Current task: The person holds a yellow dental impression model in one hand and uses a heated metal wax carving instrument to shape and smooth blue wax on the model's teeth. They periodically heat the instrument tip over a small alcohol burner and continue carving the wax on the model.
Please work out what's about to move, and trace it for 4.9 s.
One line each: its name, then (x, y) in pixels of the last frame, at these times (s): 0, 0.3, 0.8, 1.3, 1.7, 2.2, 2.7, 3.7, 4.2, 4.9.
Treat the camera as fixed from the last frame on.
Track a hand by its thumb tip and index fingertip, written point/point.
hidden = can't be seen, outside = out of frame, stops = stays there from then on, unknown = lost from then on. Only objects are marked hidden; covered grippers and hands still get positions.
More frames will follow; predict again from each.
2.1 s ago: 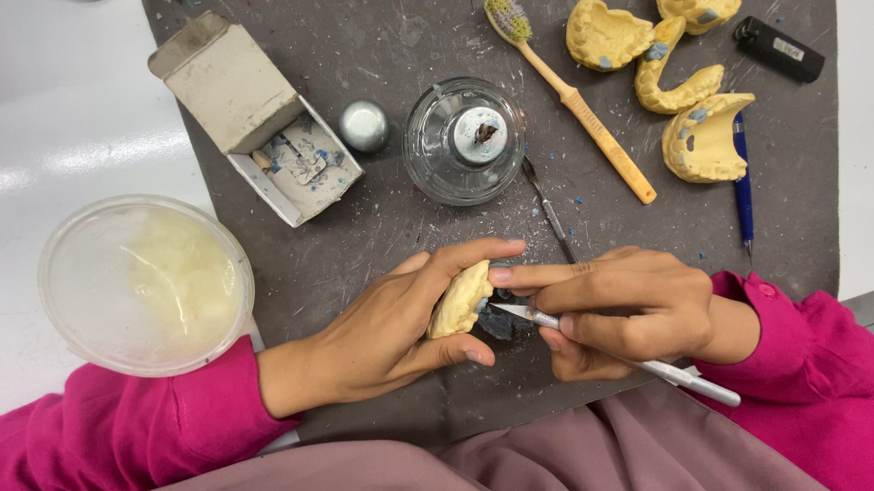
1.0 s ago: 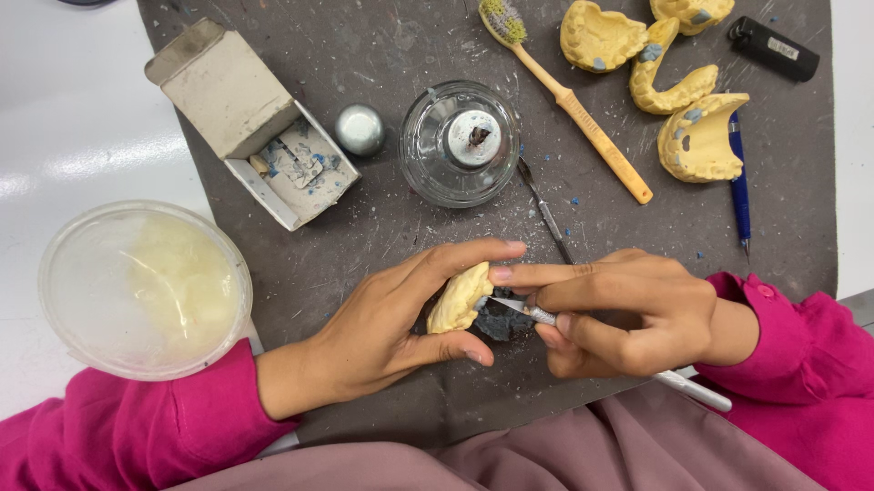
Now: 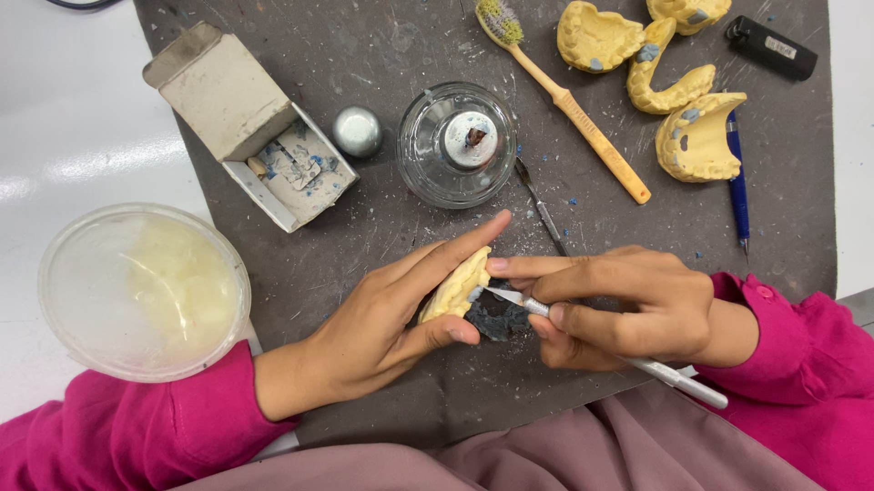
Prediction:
silver metal carving knife: (606, 344) (603, 347) (597, 350) (601, 349) (604, 348) (611, 347) (603, 344) (612, 337) (625, 323) (625, 320)
left hand: (477, 345)/(496, 220) (446, 309)/(498, 252) (442, 312)/(497, 255) (440, 310)/(496, 254) (434, 308)/(492, 252) (415, 289)/(492, 262) (439, 291)/(485, 233) (469, 313)/(490, 216) stops
right hand: (530, 310)/(559, 310) (527, 329)/(548, 321) (521, 327)/(534, 323) (526, 323)/(546, 321) (527, 323)/(569, 322) (528, 326)/(557, 321) (525, 317)/(557, 310) (528, 309)/(558, 303) (538, 312)/(559, 298) (538, 310)/(559, 300)

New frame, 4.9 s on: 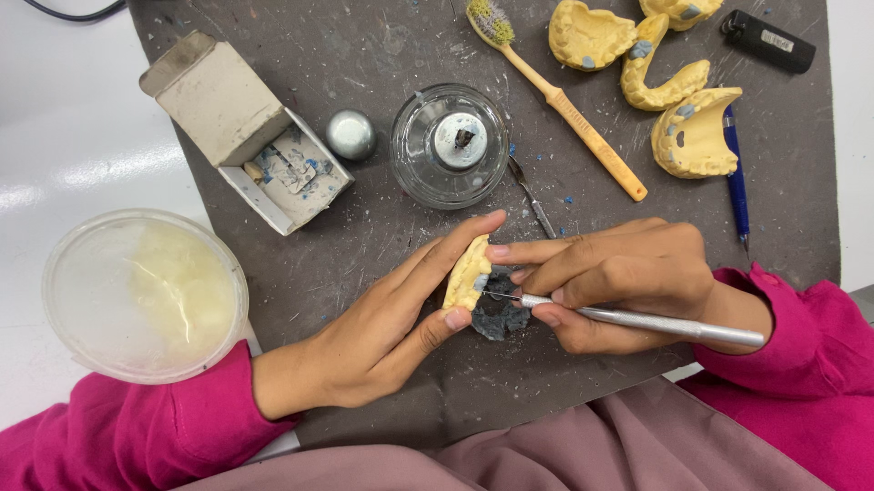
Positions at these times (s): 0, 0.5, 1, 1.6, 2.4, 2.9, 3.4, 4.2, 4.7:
yellow dental model with blue wax: (468, 274) (468, 274) (471, 277) (470, 277) (469, 273) (461, 278) (455, 273) (457, 302) (457, 305)
silver metal carving knife: (624, 318) (628, 304) (629, 321) (628, 315) (629, 308) (613, 325) (635, 294) (616, 337) (623, 338)
left hand: (469, 316)/(487, 217) (470, 318)/(488, 216) (475, 322)/(493, 219) (474, 321)/(492, 217) (463, 300)/(490, 209) (438, 268)/(499, 224) (472, 308)/(501, 233) (479, 328)/(506, 257) (477, 327)/(504, 258)
right hand: (537, 309)/(558, 299) (549, 300)/(571, 302) (541, 308)/(561, 300) (541, 307)/(557, 297) (549, 301)/(566, 298) (536, 312)/(559, 294) (545, 288)/(563, 265) (526, 318)/(554, 301) (522, 322)/(553, 309)

